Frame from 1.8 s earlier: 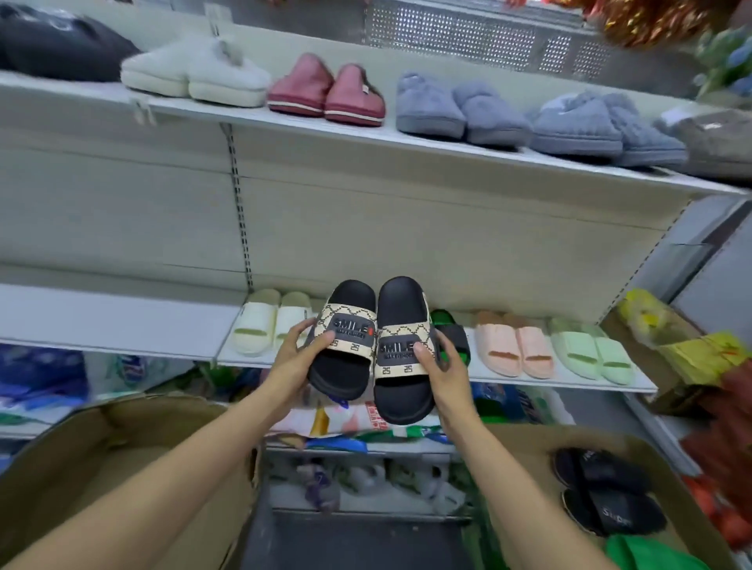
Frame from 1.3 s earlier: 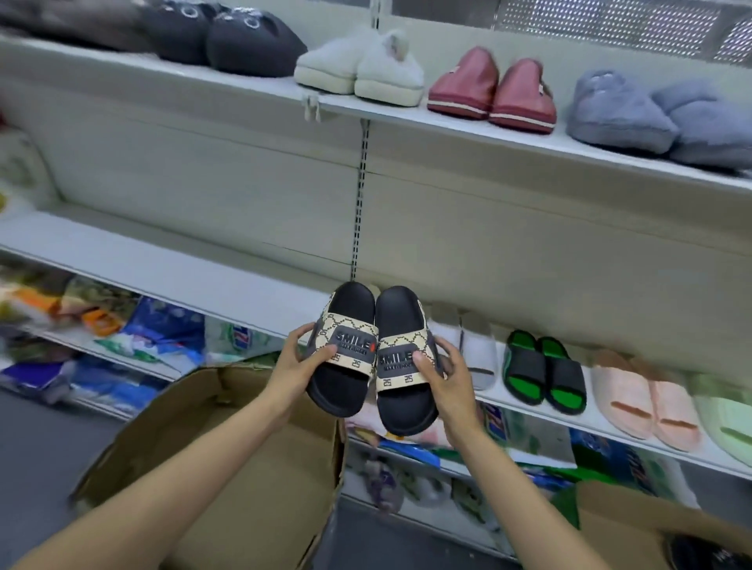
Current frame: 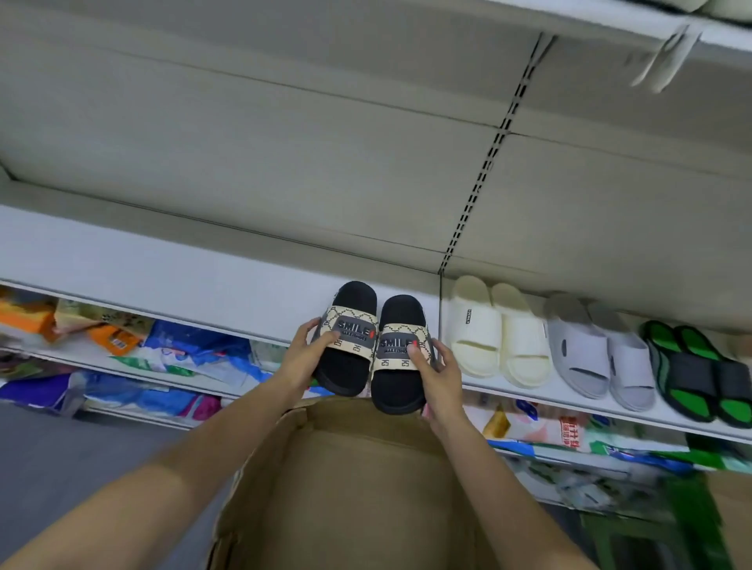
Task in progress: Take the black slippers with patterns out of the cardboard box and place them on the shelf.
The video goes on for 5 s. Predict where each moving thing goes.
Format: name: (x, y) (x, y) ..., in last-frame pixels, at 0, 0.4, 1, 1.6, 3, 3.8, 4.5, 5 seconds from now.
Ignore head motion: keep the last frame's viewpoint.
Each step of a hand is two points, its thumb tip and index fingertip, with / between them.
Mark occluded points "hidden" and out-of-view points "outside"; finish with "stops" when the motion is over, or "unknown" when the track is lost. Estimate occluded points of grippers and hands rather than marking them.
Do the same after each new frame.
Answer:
black slippers with patterned beige straps: (374, 346) (376, 314) (378, 310) (377, 300) stops
left hand: (338, 333)/(325, 321) (348, 307)/(337, 293) (354, 304)/(348, 297) (454, 320)/(460, 297) outside outside outside outside
right hand: (407, 349)/(425, 339) (408, 309)/(425, 304) (412, 313)/(422, 308) (503, 343)/(516, 319) outside outside outside outside

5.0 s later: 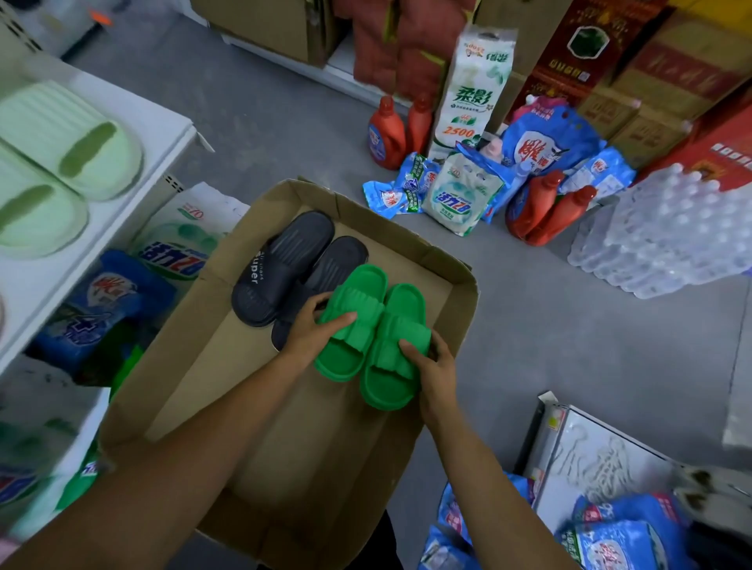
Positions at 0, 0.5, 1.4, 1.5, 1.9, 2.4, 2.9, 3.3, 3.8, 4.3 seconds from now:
bright green slippers: (374, 335) (314, 343) outside hidden hidden hidden hidden hidden hidden hidden
left hand: (354, 317)/(336, 297) (245, 367)/(214, 323) unknown
right hand: (398, 346)/(416, 331) (341, 381)/(373, 343) unknown

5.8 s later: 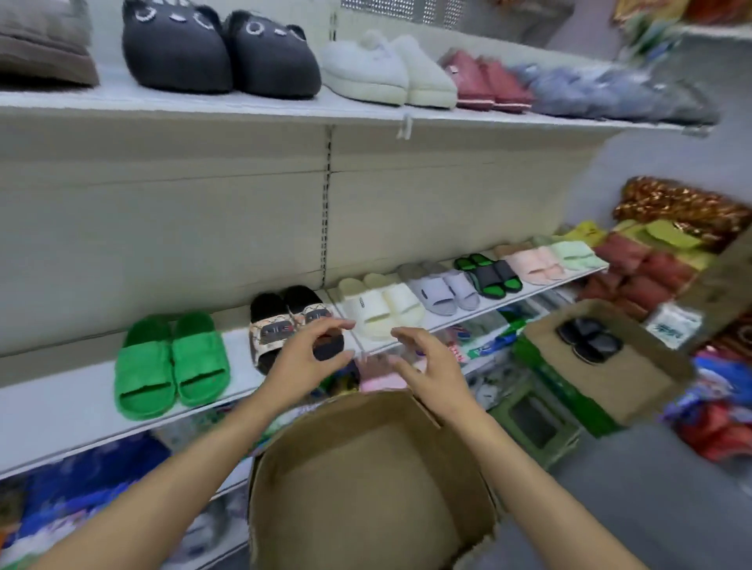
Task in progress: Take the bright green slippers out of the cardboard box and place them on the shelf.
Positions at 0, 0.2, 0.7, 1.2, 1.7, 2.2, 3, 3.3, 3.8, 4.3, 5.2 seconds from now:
black slippers with Super lettering: (589, 338) (589, 338) (589, 338) (589, 338) (589, 338) (589, 338) (592, 338) (596, 347) (612, 345) (653, 320) (579, 276)
left hand: (354, 355)/(355, 328) (470, 381)/(467, 353) (617, 389)/(621, 366) (647, 352)/(657, 336) (670, 329)/(672, 316) (640, 323)/(641, 316) (583, 326)/(566, 325) (587, 332)/(572, 336) (600, 326)/(588, 329) (641, 302)/(624, 302) (575, 276)/(558, 261)
right hand: (390, 356)/(393, 333) (495, 387)/(496, 357) (645, 403)/(648, 376) (679, 362)/(682, 345) (697, 339)/(695, 327) (664, 336)/(663, 333) (611, 345)/(615, 350) (620, 354)/(622, 363) (644, 336)/(646, 350) (692, 320)/(696, 320) (619, 277)/(619, 264)

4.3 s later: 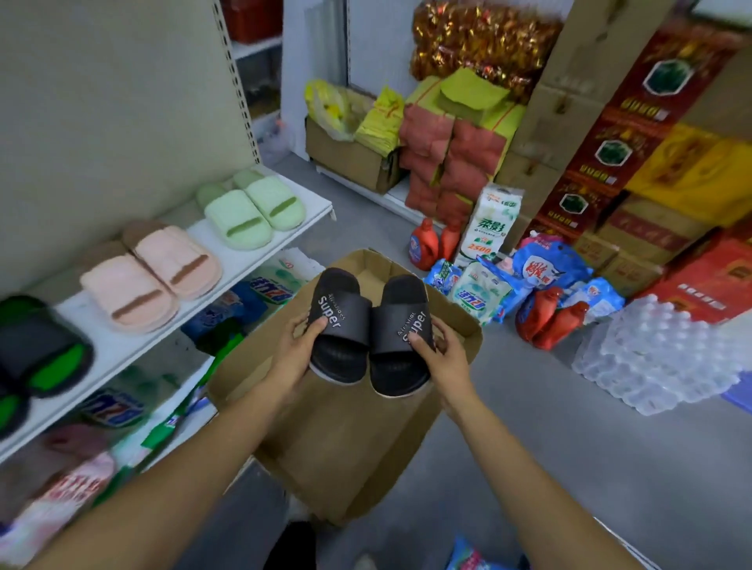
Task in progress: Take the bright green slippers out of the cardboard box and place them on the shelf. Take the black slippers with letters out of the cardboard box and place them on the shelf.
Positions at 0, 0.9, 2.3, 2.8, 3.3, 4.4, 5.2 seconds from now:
black slippers with Super lettering: (370, 331) outside hidden hidden hidden outside outside
left hand: (327, 319)/(315, 315) outside unknown
right hand: (407, 338)/(424, 321) outside unknown

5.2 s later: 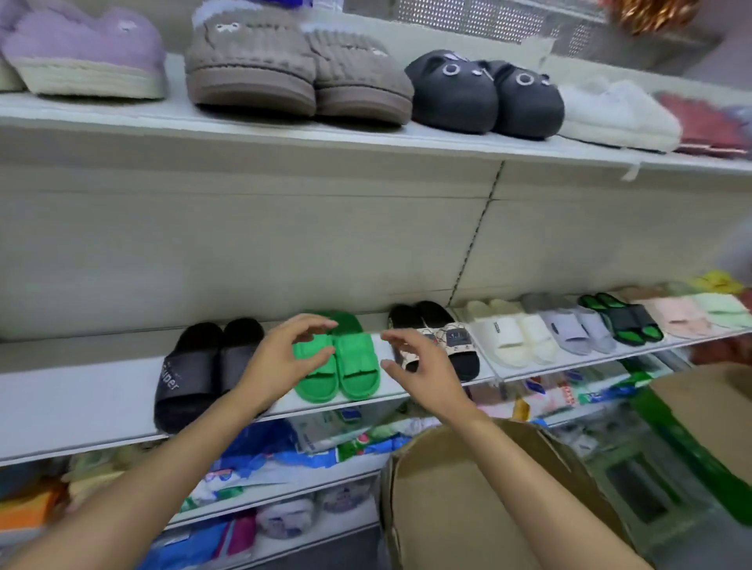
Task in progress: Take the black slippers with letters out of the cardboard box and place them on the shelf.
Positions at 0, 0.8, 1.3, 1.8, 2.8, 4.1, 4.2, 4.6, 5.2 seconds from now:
left hand: (333, 353)/(337, 331) (693, 373)/(694, 339) outside outside outside outside outside outside outside
right hand: (383, 361)/(382, 338) (745, 380)/(740, 343) outside outside outside outside outside outside outside

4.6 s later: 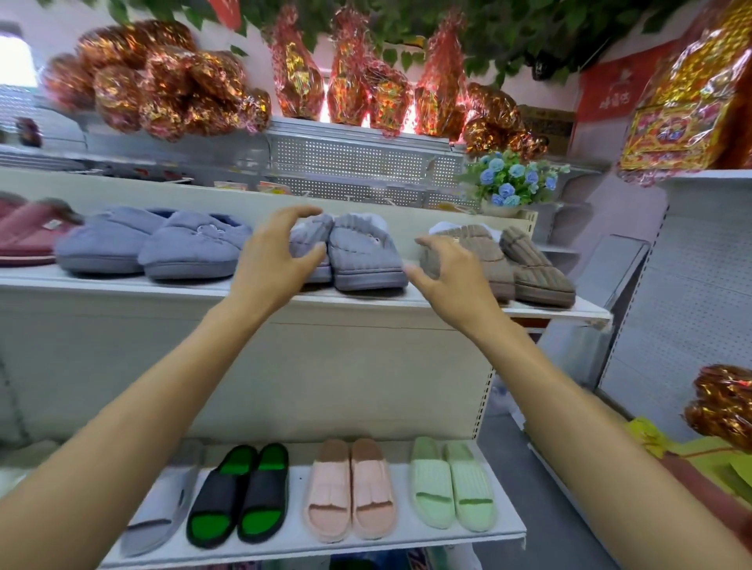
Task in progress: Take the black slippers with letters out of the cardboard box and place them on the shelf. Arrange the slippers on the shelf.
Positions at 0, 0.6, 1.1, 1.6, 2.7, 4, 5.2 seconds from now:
blue-gray ribbed plush slippers: (347, 251) (337, 252) (344, 253) (367, 252) stops
lavender-gray fuzzy slippers: (153, 244) (153, 244) (153, 244) (153, 244) (166, 243) (180, 245) (180, 245)
dark red slippers: (33, 230) (33, 230) (33, 230) (33, 230) (33, 230) outside outside
left hand: (318, 247)/(317, 213) (316, 267)/(279, 232) (308, 270)/(287, 239) (148, 241)/(147, 210) (96, 256)/(101, 221) outside outside
right hand: (407, 266)/(417, 242) (340, 269)/(370, 270) (348, 263)/(374, 265) (235, 255)/(248, 229) (153, 250)/(193, 244) outside/(15, 224) outside

